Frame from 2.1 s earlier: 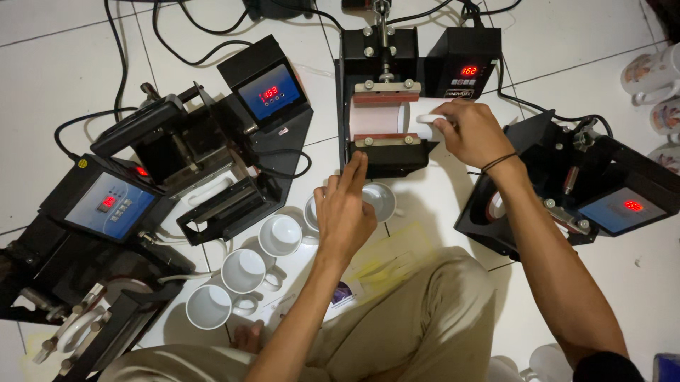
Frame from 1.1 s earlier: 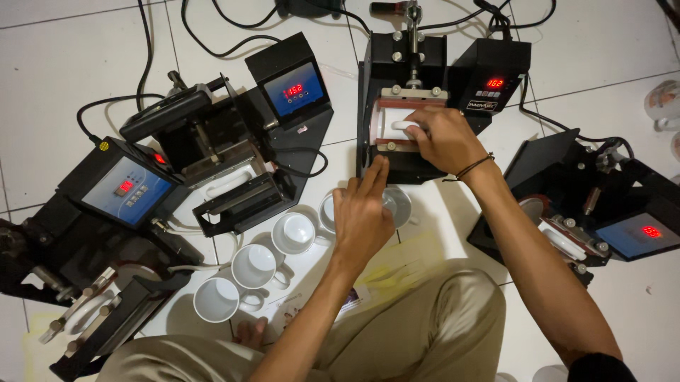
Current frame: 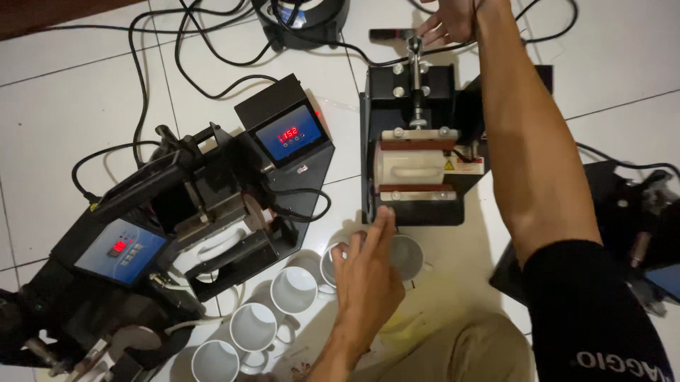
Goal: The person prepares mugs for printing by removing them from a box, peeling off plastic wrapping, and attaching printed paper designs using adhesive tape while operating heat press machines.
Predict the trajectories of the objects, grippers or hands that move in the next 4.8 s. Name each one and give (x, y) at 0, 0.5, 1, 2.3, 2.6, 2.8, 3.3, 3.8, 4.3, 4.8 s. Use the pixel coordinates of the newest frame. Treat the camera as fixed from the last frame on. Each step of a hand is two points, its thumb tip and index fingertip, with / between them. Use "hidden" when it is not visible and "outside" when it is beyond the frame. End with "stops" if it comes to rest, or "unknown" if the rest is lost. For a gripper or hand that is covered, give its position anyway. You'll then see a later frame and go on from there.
heat press lever with red grip: (393, 34) hidden hidden outside (409, 2) (401, 8) (408, 26) (408, 26) (407, 23) outside

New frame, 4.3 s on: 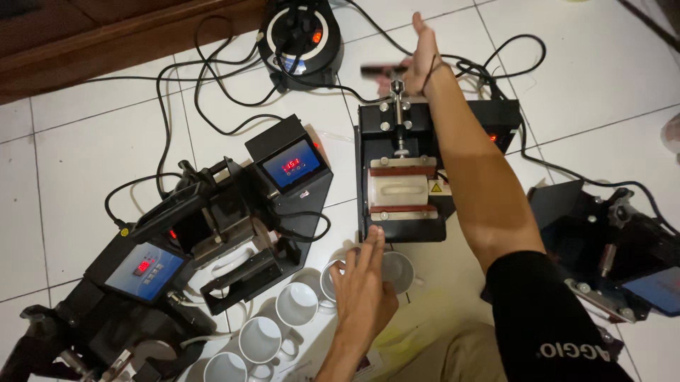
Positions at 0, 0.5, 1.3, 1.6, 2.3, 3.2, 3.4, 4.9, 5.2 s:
heat press lever with red grip: (385, 70) (407, 32) (415, 149) stops
left hand: (382, 295)/(379, 237) (378, 289)/(380, 234) (384, 293)/(381, 237) (382, 292)/(382, 236) (384, 293)/(379, 237) (393, 381)/(400, 331) outside/(351, 352) outside/(327, 381) outside/(325, 378)
right hand: (415, 10)/(392, 51) (403, 22)/(407, 36) (485, 168)/(502, 146) (474, 168)/(490, 149) (474, 259)/(491, 236) (445, 367)/(459, 339) (407, 377)/(417, 349) outside/(342, 381) outside

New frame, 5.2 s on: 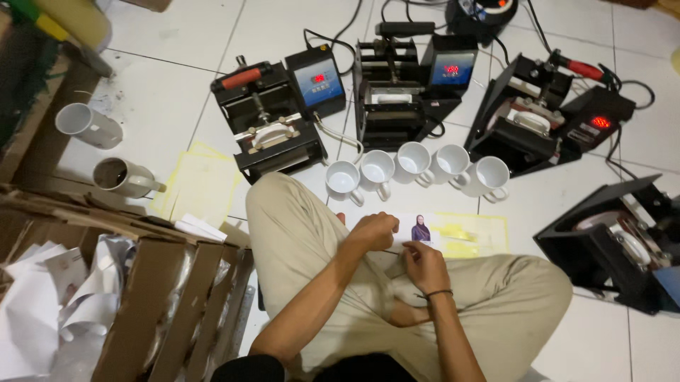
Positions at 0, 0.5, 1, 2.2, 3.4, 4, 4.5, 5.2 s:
plain white mug: hidden outside outside (389, 264) (525, 302) (317, 286) (313, 321) (417, 298)
clear plastic wrapping: hidden outside outside (461, 287) (385, 291) outside outside hidden
left hand: (388, 241)/(395, 239) (271, 265)/(278, 247) outside (389, 292)/(367, 269) (365, 293)/(378, 278) (30, 325)/(7, 323) outside/(100, 380) (353, 305)/(347, 300)
right hand: (408, 259)/(403, 252) (353, 217)/(351, 215) outside (552, 332)/(513, 328) (541, 328)/(540, 330) (358, 285)/(361, 287) (350, 318)/(351, 322) (444, 313)/(445, 324)

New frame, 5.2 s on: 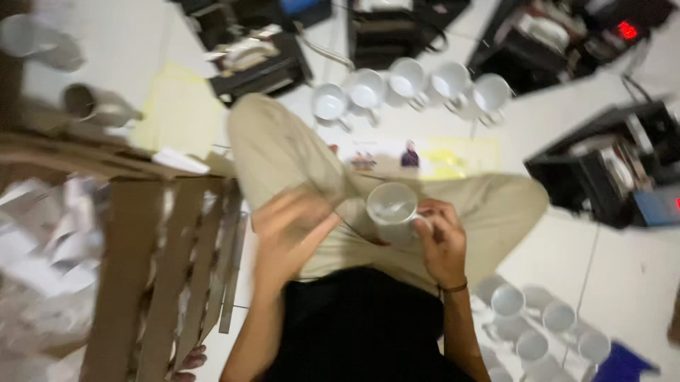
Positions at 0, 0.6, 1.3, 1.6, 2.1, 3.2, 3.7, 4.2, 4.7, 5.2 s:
plain white mug: (393, 212) (464, 225) (447, 213) (456, 200) (478, 167) (474, 167) (469, 164) (467, 165) (433, 169) (413, 176)
printed paper design with portrait: (387, 157) (391, 156) (392, 155) (409, 143) (437, 175) (474, 182) (465, 171) (461, 172) (421, 168) (400, 176)
left hand: (327, 220)/(322, 216) (379, 182)/(386, 146) (378, 179)/(381, 152) (401, 165)/(400, 157) (441, 165)/(453, 152) (482, 172)/(472, 163) (480, 190)/(472, 161) (477, 193)/(471, 159) (431, 182)/(415, 151) (403, 193)/(419, 159)
right hand: (419, 225)/(419, 234) (483, 244)/(478, 254) (466, 229)/(462, 241) (472, 218)/(472, 227) (506, 184)/(501, 198) (517, 173)/(496, 192) (515, 168)/(493, 190) (512, 168)/(495, 186) (443, 198)/(484, 166) (418, 211)/(462, 179)

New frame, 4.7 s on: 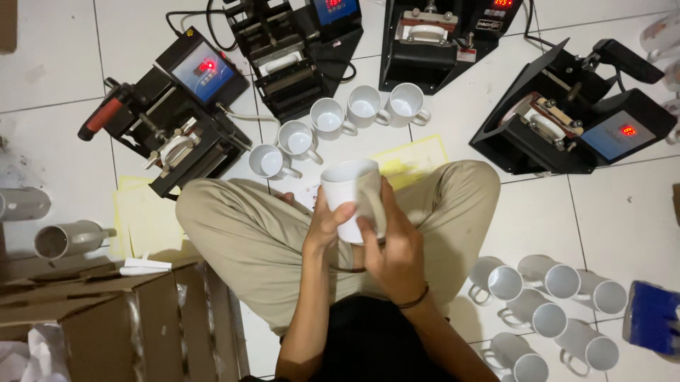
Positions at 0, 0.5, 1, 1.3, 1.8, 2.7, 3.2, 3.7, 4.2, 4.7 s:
plain white mug: (354, 199) (341, 211) (339, 211) (339, 206) (342, 201) (333, 209) (325, 214) (320, 205) (332, 207) (335, 206)
printed paper design with portrait: (342, 203) (330, 216) (328, 215) (328, 210) (331, 205) (322, 214) (316, 219) (317, 214) (329, 214) (332, 214)
left hand: (361, 210)/(346, 184) (345, 227)/(350, 190) (340, 227)/(352, 194) (343, 218)/(349, 187) (343, 207)/(348, 182) (327, 225)/(341, 197) (315, 241)/(332, 203) (329, 229)/(324, 199) (348, 225)/(329, 188) (346, 226)/(327, 185)
right hand: (362, 227)/(384, 187) (348, 244)/(372, 204) (349, 249)/(365, 209) (346, 241)/(360, 201) (341, 234)/(356, 194) (328, 237)/(353, 199) (326, 249)/(343, 216) (393, 219)/(372, 182) (399, 173)/(418, 165) (402, 169)/(409, 165)

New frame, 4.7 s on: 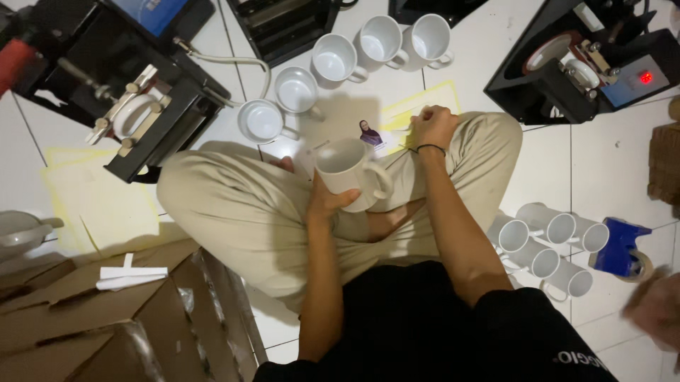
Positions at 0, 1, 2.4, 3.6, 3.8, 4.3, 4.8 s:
plain white mug: (350, 174) (350, 173) (343, 162) (335, 160) stops
printed paper design with portrait: (346, 184) (345, 180) (338, 170) (331, 166) (331, 165) (329, 164) (325, 165)
small strip of yellowish tape: hidden (393, 121) (425, 135) (372, 170) (370, 168) (367, 182) (361, 182)
left hand: (366, 198)/(336, 148) (365, 194)/(339, 147) (366, 178)/(339, 150) (357, 176)/(338, 156) (355, 177)/(335, 156) (349, 174)/(329, 152) (352, 175)/(320, 149)
right hand: (413, 122)/(422, 117) (382, 125)/(402, 116) (411, 138)/(415, 134) (372, 178)/(384, 163) (370, 177)/(382, 162) (363, 180)/(394, 157) (360, 184)/(388, 154)

